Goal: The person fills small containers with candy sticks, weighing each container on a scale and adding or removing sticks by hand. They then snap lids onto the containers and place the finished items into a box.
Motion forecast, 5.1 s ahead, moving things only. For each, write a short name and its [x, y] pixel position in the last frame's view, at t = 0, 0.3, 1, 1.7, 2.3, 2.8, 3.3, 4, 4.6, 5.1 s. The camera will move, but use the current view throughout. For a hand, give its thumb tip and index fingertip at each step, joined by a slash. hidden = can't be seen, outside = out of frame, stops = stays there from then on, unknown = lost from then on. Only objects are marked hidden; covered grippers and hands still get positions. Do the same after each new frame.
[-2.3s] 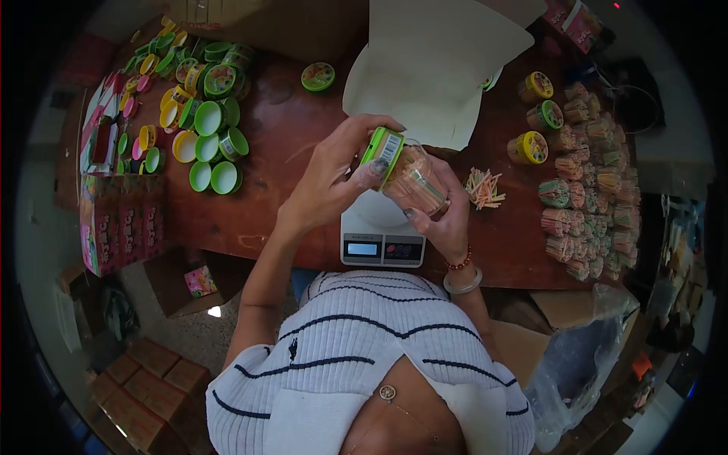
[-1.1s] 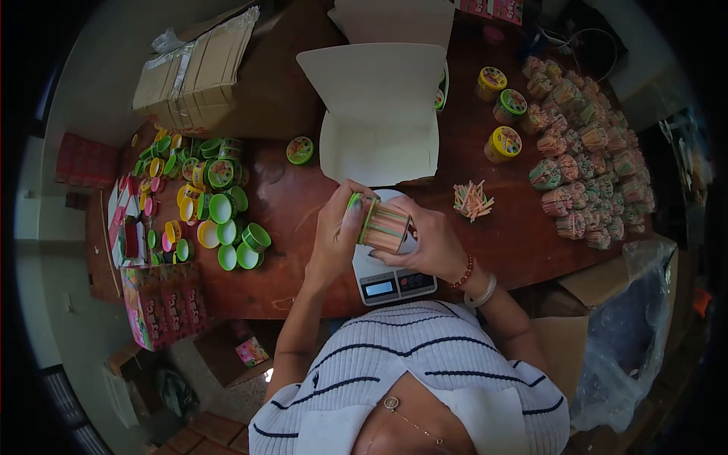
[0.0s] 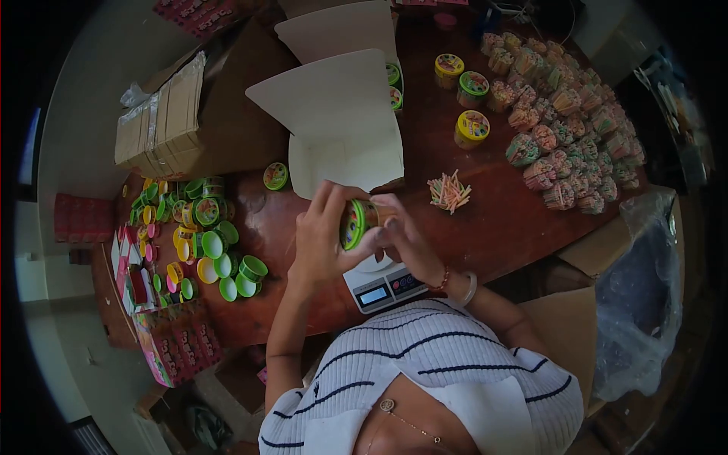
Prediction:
green lid with printed label: [354, 225] [392, 262] [391, 131] stops
clear container of candy sticks: [380, 221] [395, 245] [392, 139] [395, 148] stops
green lid with printed label: [212, 245] [212, 245] [212, 245] [246, 217] [285, 226] [288, 228] [334, 242] [353, 226] [377, 227] [394, 220]
clear container of candy sticks: [559, 197] [559, 197] [540, 175] [380, 242] [358, 237] [358, 237] [374, 241] [385, 229] [404, 234] [419, 220]
left hand: [384, 234]/[364, 198] [414, 258]/[406, 224] [388, 160]/[370, 123] [266, 220]/[238, 199] [310, 239]/[268, 222] [306, 239]/[270, 209] [355, 246]/[341, 219] [368, 224]/[357, 199] [398, 231]/[387, 207] [418, 224]/[393, 193]
right hand: [385, 205]/[366, 216] [388, 205]/[367, 217] [532, 175]/[555, 160] [374, 260]/[381, 221] [409, 218]/[417, 195] [396, 230]/[403, 206] [370, 264]/[368, 220] [398, 231]/[384, 203] [423, 221]/[397, 205] [432, 214]/[406, 191]

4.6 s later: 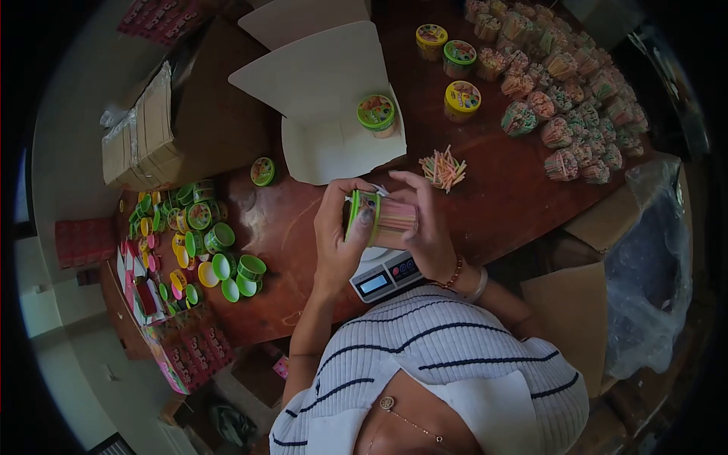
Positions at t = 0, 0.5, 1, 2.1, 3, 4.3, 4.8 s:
green lid with printed label: [363, 218] [378, 211] [343, 149] [389, 143] stops
clear container of candy sticks: [394, 223] [408, 207] [366, 153] hidden hidden hidden hidden
clear container of greenish candy sticks: [518, 118] [518, 118] [519, 117] [345, 232] stops
yellow lid with printed label: [182, 256] [182, 256] [182, 256] [177, 259] [270, 236] stops
small bunch of candy sticks: hidden hidden hidden [432, 193] [382, 232] [397, 220] [398, 219]
left hand: [386, 220]/[373, 195] [406, 212]/[376, 180] [365, 147]/[343, 128] [184, 251]/[171, 256] [335, 245]/[317, 211] [316, 232]/[307, 227] [316, 226]/[309, 222]
right hand: [412, 207]/[385, 191] [421, 199]/[393, 176] [510, 125]/[537, 120] [392, 216]/[406, 163] [399, 186]/[356, 186] [388, 181]/[361, 216] [388, 184]/[364, 217]

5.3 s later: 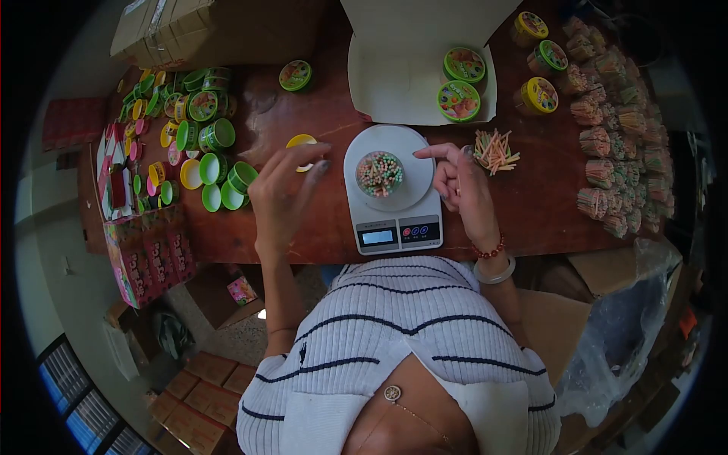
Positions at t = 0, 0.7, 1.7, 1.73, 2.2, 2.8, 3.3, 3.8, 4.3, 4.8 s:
clear container of greenish candy sticks: [380, 174] [380, 174] [403, 188] [404, 186] [407, 183] [404, 178] [432, 184] [435, 167] [445, 148] [449, 185]
yellow lid with printed label: [301, 149] [301, 149] [382, 171] [383, 169] [380, 171] [378, 168] [412, 175] [423, 159] [416, 135] [440, 177]
left hand: [320, 164]/[321, 147] [301, 172]/[280, 140] [403, 192]/[386, 151] [403, 187]/[386, 149] [383, 167]/[381, 144] [383, 149]/[381, 142] [422, 165]/[406, 140] [450, 163]/[429, 128] [436, 119]/[431, 113] [459, 190]/[469, 154]
right hand: [465, 145]/[420, 159] [431, 159]/[426, 147] [382, 204]/[402, 156] [384, 202]/[404, 152] [390, 207]/[409, 151] [394, 203]/[411, 161] [450, 165]/[420, 156] [455, 147]/[423, 150] [447, 161]/[479, 128] [467, 153]/[443, 191]

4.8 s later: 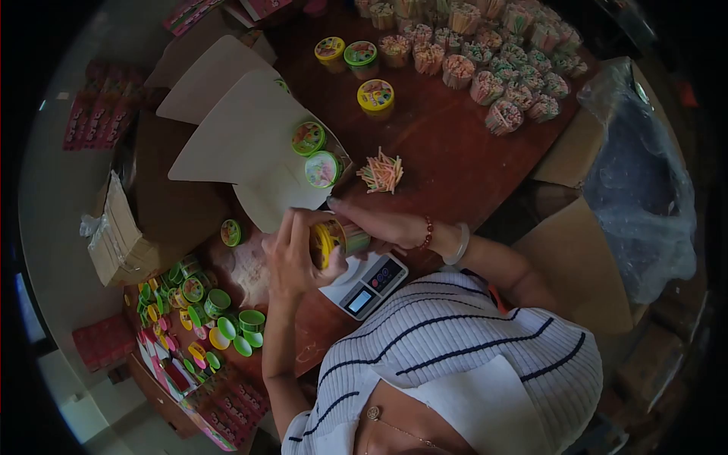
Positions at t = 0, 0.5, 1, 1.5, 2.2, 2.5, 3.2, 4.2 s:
clear container of greenish candy sticks: [354, 235] [291, 164] stops
yellow lid with printed label: [328, 243] [281, 155] stops
clear container of candy sticks: [503, 117] [501, 117] [348, 220] [308, 247] stops
small bunch of candy sticks: hidden hidden hidden [369, 224] [375, 206] [369, 199] [365, 191] hidden
pink candy stick: hidden hidden [345, 235] [310, 260] [367, 253] [361, 249] hidden hidden
few orange candy sticks: hidden hidden hidden hidden hidden hidden [287, 259] [270, 248]
left hand: [341, 243]/[324, 217] [283, 150]/[259, 150] [323, 193]/[322, 167] [273, 279]/[266, 260] [330, 263]/[326, 253] [302, 256]/[296, 249] [277, 266]/[272, 259] [275, 255]/[272, 244]
right hand: [330, 213]/[344, 248] [485, 114]/[514, 110] [342, 241]/[351, 196] [342, 236]/[341, 199] [372, 171]/[343, 192] [365, 166]/[335, 188] [359, 169]/[337, 162] [390, 174]/[388, 151]

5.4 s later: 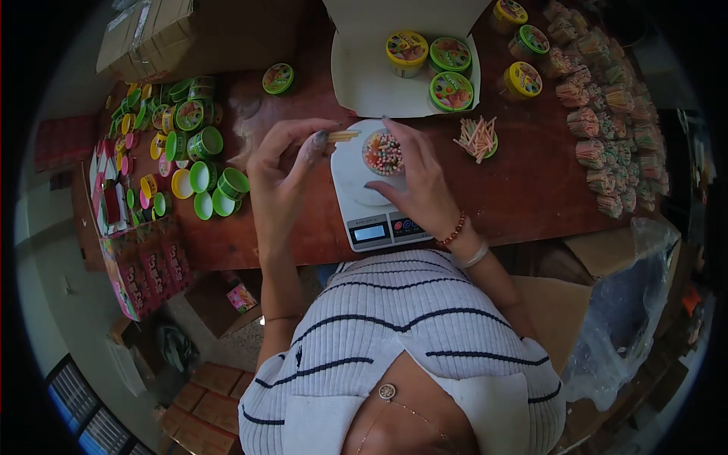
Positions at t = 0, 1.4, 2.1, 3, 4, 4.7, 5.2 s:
clear container of candy sticks: [384, 152] [399, 156] [392, 157] [392, 157] [395, 174] [391, 176] [406, 166]
green lid with printed label: [278, 78] [278, 78] [280, 77] [260, 128] [353, 161] [353, 169] [398, 171]
few orange candy sticks: [342, 135] [359, 142] hidden hidden hidden hidden hidden
left hand: [322, 137]/[328, 127] [373, 144]/[373, 132] [295, 78]/[272, 60] [271, 130]/[247, 109] [367, 168]/[358, 129] [366, 183]/[352, 137] [436, 177]/[423, 130]
right hand: [373, 183]/[387, 123] [378, 170]/[405, 124] [387, 185]/[434, 115] [426, 167]/[453, 123] [372, 197]/[400, 137] [411, 147]/[364, 158] [427, 137]/[395, 144]

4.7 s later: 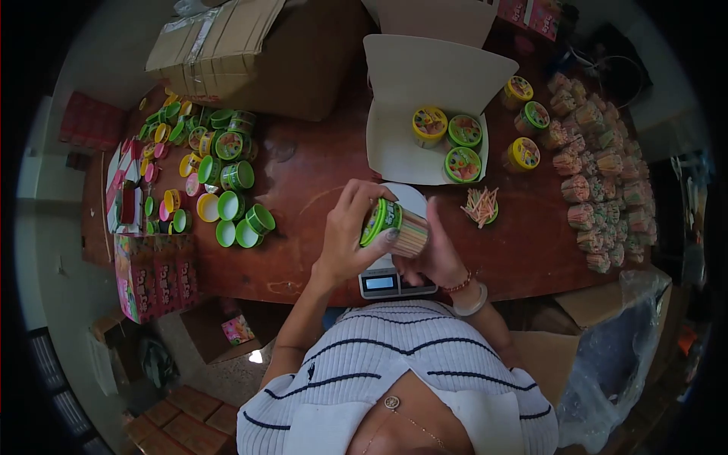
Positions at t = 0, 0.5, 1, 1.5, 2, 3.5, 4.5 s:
clear container of candy sticks: [408, 233] [422, 226] [329, 178] [316, 165] stops
green lid with printed label: [381, 224] [422, 230] [320, 168] [306, 152] stops
clear container of candy sticks: hidden hidden [610, 169] [550, 189] [389, 238] stops
yellow lid with printed label: [208, 207] [208, 207] [208, 207] [208, 207] [207, 207] [315, 213] [313, 212]
left hand: [392, 236]/[384, 198] [447, 237]/[442, 199] [343, 177]/[327, 153] [213, 190]/[196, 183] [207, 205]/[194, 203] [325, 227]/[312, 211] [324, 226]/[309, 212]
right hand: [429, 211]/[387, 216] [442, 204]/[415, 207] [580, 150]/[602, 156] [537, 197]/[561, 170] [399, 256]/[417, 202] [497, 191]/[497, 185] [410, 219]/[412, 203]

